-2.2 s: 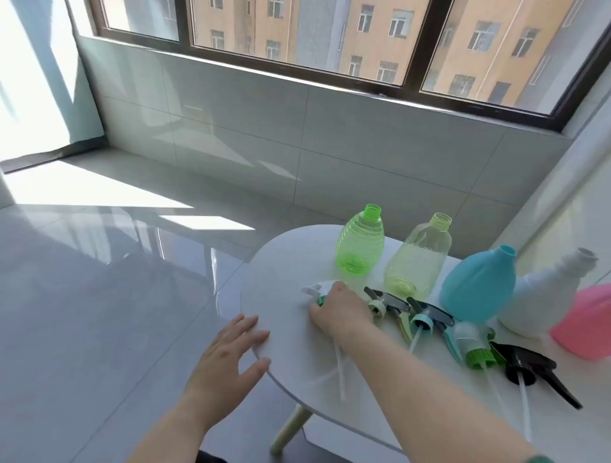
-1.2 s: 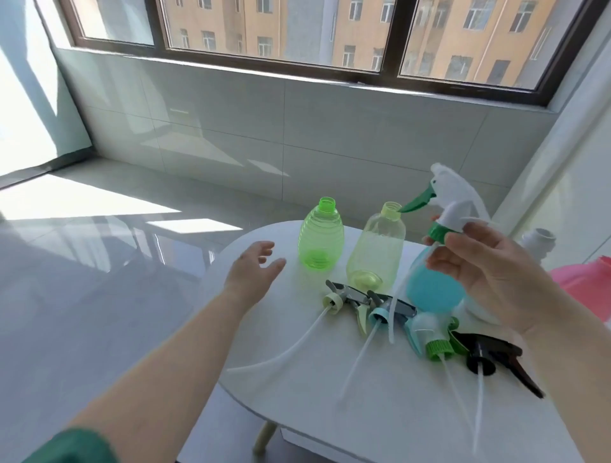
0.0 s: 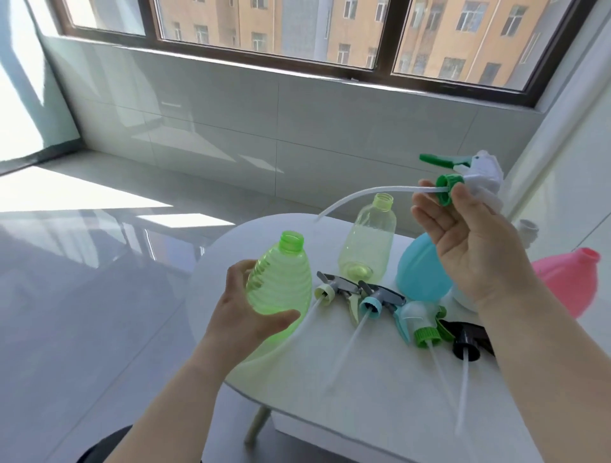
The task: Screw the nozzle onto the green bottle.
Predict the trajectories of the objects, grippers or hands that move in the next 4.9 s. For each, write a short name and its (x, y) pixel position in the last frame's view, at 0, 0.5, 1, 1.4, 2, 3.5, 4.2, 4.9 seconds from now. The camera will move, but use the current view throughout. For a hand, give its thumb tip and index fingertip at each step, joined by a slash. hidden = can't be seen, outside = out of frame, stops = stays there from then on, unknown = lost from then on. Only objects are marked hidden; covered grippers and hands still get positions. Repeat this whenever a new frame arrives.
green ribbed bottle: (281, 284) (274, 284) (287, 294) (288, 300) (295, 290) (291, 294) (302, 308) (308, 298)
white nozzle with dark green trigger: (473, 179) (454, 173) (344, 189) (317, 200) (342, 214) (318, 201) (322, 202) (347, 206)
left hand: (296, 311)/(259, 262) (286, 322)/(257, 256) (298, 334)/(270, 276) (298, 337)/(276, 276) (309, 329)/(273, 267) (300, 328)/(271, 275) (289, 344)/(293, 285) (297, 351)/(298, 280)
right hand: (450, 184)/(442, 180) (434, 181)/(422, 178) (328, 232)/(322, 216) (312, 246)/(299, 229) (304, 237)/(303, 254) (291, 240)/(293, 229) (297, 250)/(278, 235) (301, 231)/(295, 233)

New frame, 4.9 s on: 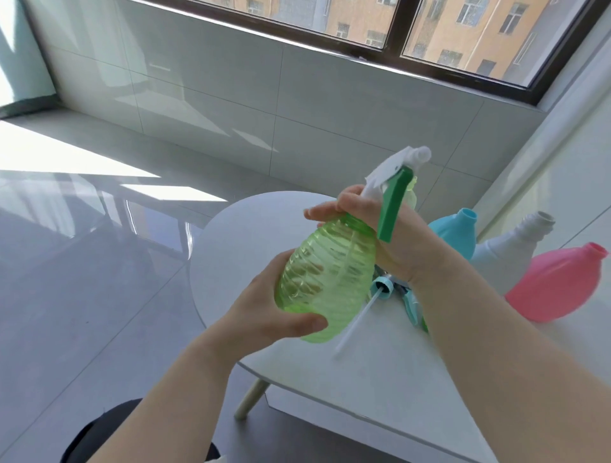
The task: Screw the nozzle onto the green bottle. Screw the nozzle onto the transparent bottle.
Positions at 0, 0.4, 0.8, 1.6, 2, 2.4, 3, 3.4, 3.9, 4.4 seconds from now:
green ribbed bottle: (327, 277) (320, 269) (327, 211) (289, 217) (302, 220) stops
white nozzle with dark green trigger: (392, 179) (370, 175) (356, 118) (302, 147) (317, 151) stops
grey nozzle with pale yellow trigger: (357, 273) (357, 273) (357, 273) (357, 273) (357, 273) (357, 273) (338, 264) (373, 242) (498, 235) (535, 250)
left hand: (325, 330)/(321, 258) (325, 319)/(305, 248) (260, 243)/(261, 231) (275, 283)/(269, 255) (275, 283)/(269, 256) (274, 279)/(270, 257) (272, 284)/(269, 258) (272, 293)/(270, 267) (323, 294)/(328, 283) (408, 240)/(370, 186)
right hand: (334, 204)/(329, 205) (315, 201)/(313, 210) (325, 156)/(344, 166) (273, 163)/(298, 169) (286, 167)/(317, 176) (348, 205)/(355, 219) (327, 269)/(340, 274) (370, 249)/(369, 260) (517, 259)/(514, 254) (553, 265)/(563, 259)

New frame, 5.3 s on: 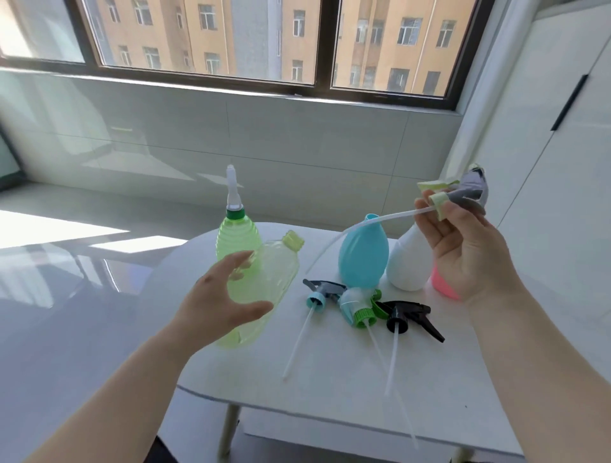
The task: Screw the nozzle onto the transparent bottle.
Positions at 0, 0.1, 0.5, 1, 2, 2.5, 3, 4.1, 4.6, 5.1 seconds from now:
transparent yellowish bottle: (262, 286) (254, 297) (259, 301) (260, 300) (250, 290) (254, 293) (262, 296) (278, 286) (275, 286) (267, 279)
grey nozzle with pale yellow trigger: (464, 191) (468, 181) (470, 161) (297, 206) (268, 200) (266, 214) (264, 218) (281, 214) (272, 215) (285, 212)
left hand: (270, 305)/(256, 250) (262, 317)/(248, 261) (266, 328)/(253, 266) (274, 326)/(250, 272) (270, 318)/(241, 269) (268, 322)/(242, 273) (267, 319)/(255, 261) (292, 311)/(259, 260) (291, 307)/(253, 260) (278, 316)/(240, 264)
right hand: (435, 202)/(445, 197) (442, 188)/(450, 181) (442, 167)/(445, 158) (285, 235)/(278, 222) (264, 239)/(260, 229) (255, 250)/(256, 251) (256, 256)/(253, 248) (257, 246)/(276, 237) (254, 251)/(258, 236) (265, 245)/(272, 235)

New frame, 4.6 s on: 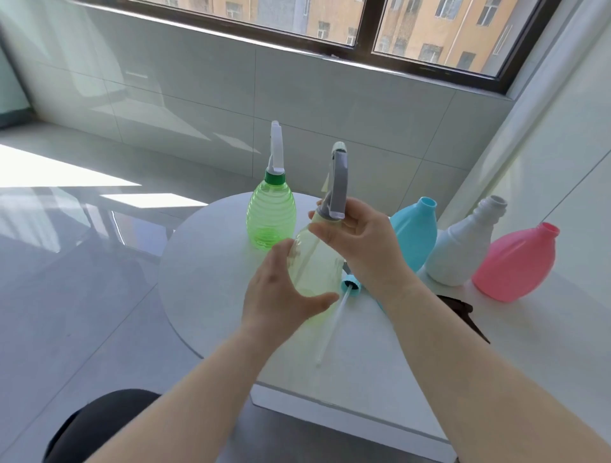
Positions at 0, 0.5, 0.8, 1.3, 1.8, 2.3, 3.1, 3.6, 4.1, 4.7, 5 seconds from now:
transparent yellowish bottle: (316, 264) (307, 256) (293, 263) (301, 262) (306, 275) (317, 271) (316, 270) (317, 274) (318, 271) (325, 241) (323, 222)
grey nozzle with pale yellow trigger: (335, 184) (349, 182) (340, 181) (332, 180) (323, 186) (321, 185) (331, 187) (334, 188) (343, 185) (363, 152) (348, 147)
left hand: (332, 290)/(293, 233) (315, 297)/(279, 235) (289, 295)/(271, 229) (309, 302)/(275, 235) (311, 309)/(283, 241) (333, 305)/(292, 245) (328, 308)/(296, 245) (326, 314)/(296, 247) (325, 314)/(298, 249) (304, 281)/(277, 236) (299, 303)/(290, 265)
right hand: (306, 224)/(316, 207) (318, 218)/(330, 207) (312, 227)/(316, 212) (302, 216)/(309, 209) (307, 230)/(303, 215) (308, 233)/(304, 212) (312, 228)/(321, 216) (303, 231)/(319, 234) (311, 219)/(320, 233) (326, 181)/(337, 187) (316, 165)/(335, 171)

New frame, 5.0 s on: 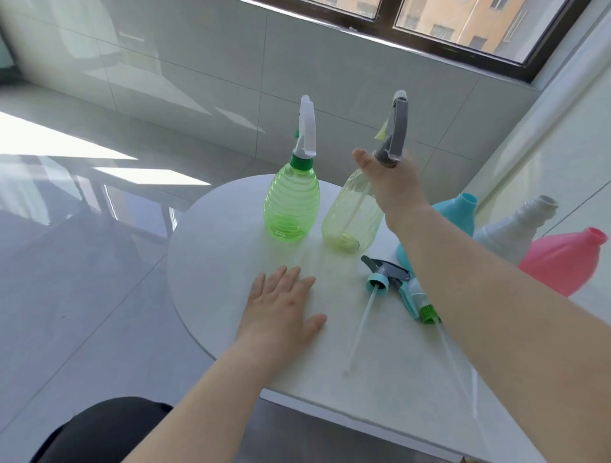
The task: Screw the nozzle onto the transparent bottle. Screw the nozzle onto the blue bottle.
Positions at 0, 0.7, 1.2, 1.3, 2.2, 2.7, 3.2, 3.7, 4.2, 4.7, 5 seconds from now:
transparent yellowish bottle: (352, 215) (350, 213) (361, 201) stops
blue bottle: (451, 218) (451, 218) (451, 218) (451, 218) (451, 218) (451, 218) (451, 218) (444, 239) (457, 243) (464, 266) (382, 293)
grey nozzle with blue trigger: (387, 275) (387, 275) (387, 275) (387, 275) (389, 264) (599, 280) outside outside outside outside outside
left hand: (323, 303)/(313, 260) (327, 304)/(320, 267) (328, 303)/(321, 267) (329, 303)/(322, 268) (327, 302)/(322, 270) (325, 306)/(328, 288) (451, 241)/(423, 188) (455, 255)/(430, 207) (476, 210)/(466, 195) (479, 223)/(472, 212) (394, 255)/(392, 235)
right hand: (353, 150)/(377, 159) (349, 156)/(367, 156) (398, 230)/(396, 229) (381, 249)/(385, 243) (382, 267)/(392, 254) (552, 303)/(561, 300) outside/(585, 296) (580, 306)/(570, 289) (584, 312)/(585, 296) outside/(609, 256) outside

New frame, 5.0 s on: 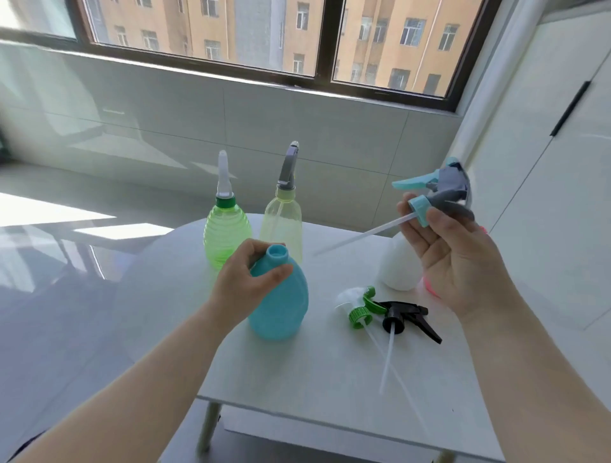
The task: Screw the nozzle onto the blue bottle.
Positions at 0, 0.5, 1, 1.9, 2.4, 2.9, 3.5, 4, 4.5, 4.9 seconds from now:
blue bottle: (279, 297) (271, 292) (278, 290) (292, 294) (288, 291) (291, 290) (289, 297) (287, 297) (290, 289) (334, 248)
grey nozzle with blue trigger: (441, 191) (336, 150) (267, 215) (302, 233) (287, 236) (282, 221) (277, 224) (276, 225) (297, 218) (346, 188)
left hand: (291, 266)/(282, 249) (276, 319)/(265, 264) (285, 317)/(268, 265) (307, 320)/(281, 265) (296, 317)/(279, 264) (296, 315)/(279, 262) (293, 330)/(278, 271) (289, 324)/(275, 266) (306, 331)/(272, 259) (293, 314)/(287, 286)
right hand: (423, 211)/(429, 199) (345, 175)/(345, 157) (285, 247)/(282, 228) (276, 252)/(286, 243) (289, 257)/(298, 245) (283, 256)/(297, 238) (284, 266)/(286, 245) (280, 266)/(279, 251) (292, 247)/(297, 240) (333, 203)/(344, 201)

